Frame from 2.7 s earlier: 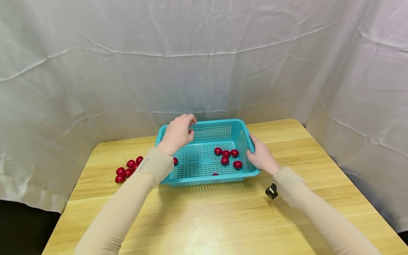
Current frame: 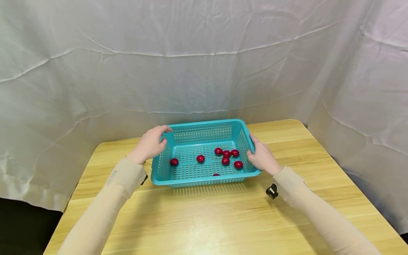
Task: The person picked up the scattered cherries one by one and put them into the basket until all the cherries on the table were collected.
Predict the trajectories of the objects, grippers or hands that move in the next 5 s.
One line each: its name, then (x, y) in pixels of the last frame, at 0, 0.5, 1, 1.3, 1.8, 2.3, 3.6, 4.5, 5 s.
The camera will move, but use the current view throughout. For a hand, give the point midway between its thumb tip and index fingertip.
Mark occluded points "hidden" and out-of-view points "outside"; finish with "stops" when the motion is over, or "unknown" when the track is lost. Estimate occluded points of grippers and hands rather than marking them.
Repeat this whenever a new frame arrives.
left hand: (170, 135) (144, 145) (132, 163) (131, 171) (131, 175) (132, 176) (127, 186) (122, 190) (117, 193)

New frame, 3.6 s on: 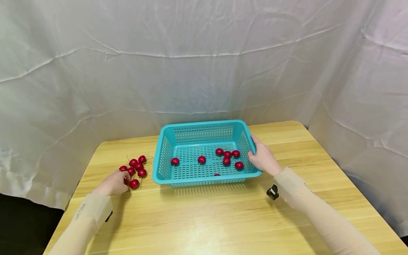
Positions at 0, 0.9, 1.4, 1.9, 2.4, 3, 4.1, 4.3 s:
red cherry: (126, 181) hidden hidden hidden hidden (149, 149) (195, 149) (199, 151)
left hand: (128, 185) (123, 189) (118, 191) (118, 190) (127, 175) (150, 155) (197, 154) (200, 155)

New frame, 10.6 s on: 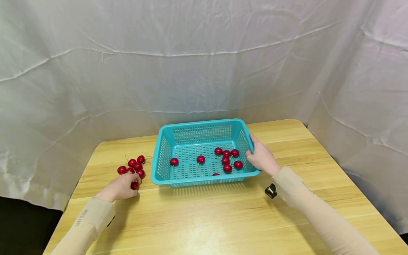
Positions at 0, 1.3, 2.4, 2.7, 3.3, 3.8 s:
red cherry: (135, 186) (132, 189) (132, 160) (141, 150) (167, 141) (184, 142)
left hand: (139, 189) (132, 195) (136, 167) (145, 156) (171, 146) (188, 145)

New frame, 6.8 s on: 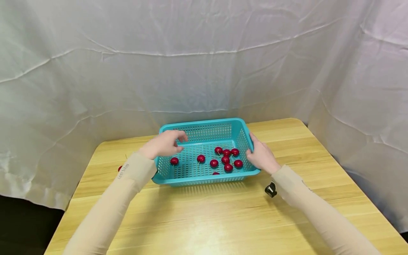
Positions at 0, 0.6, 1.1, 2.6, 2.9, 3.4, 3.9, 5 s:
left hand: (187, 146) (155, 140) (139, 152) (147, 171) (148, 173) (149, 176) stops

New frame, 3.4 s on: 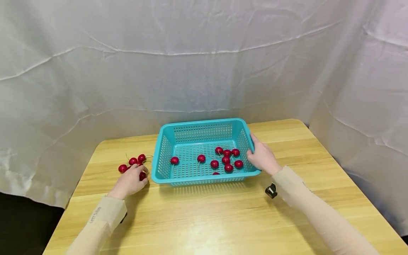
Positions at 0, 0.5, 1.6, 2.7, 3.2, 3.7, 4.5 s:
red cherry: (143, 176) (143, 176) (144, 175) (144, 176) (143, 176) (139, 164) (163, 136)
left hand: (149, 176) (148, 178) (148, 178) (147, 179) (146, 179) (142, 169) (165, 141)

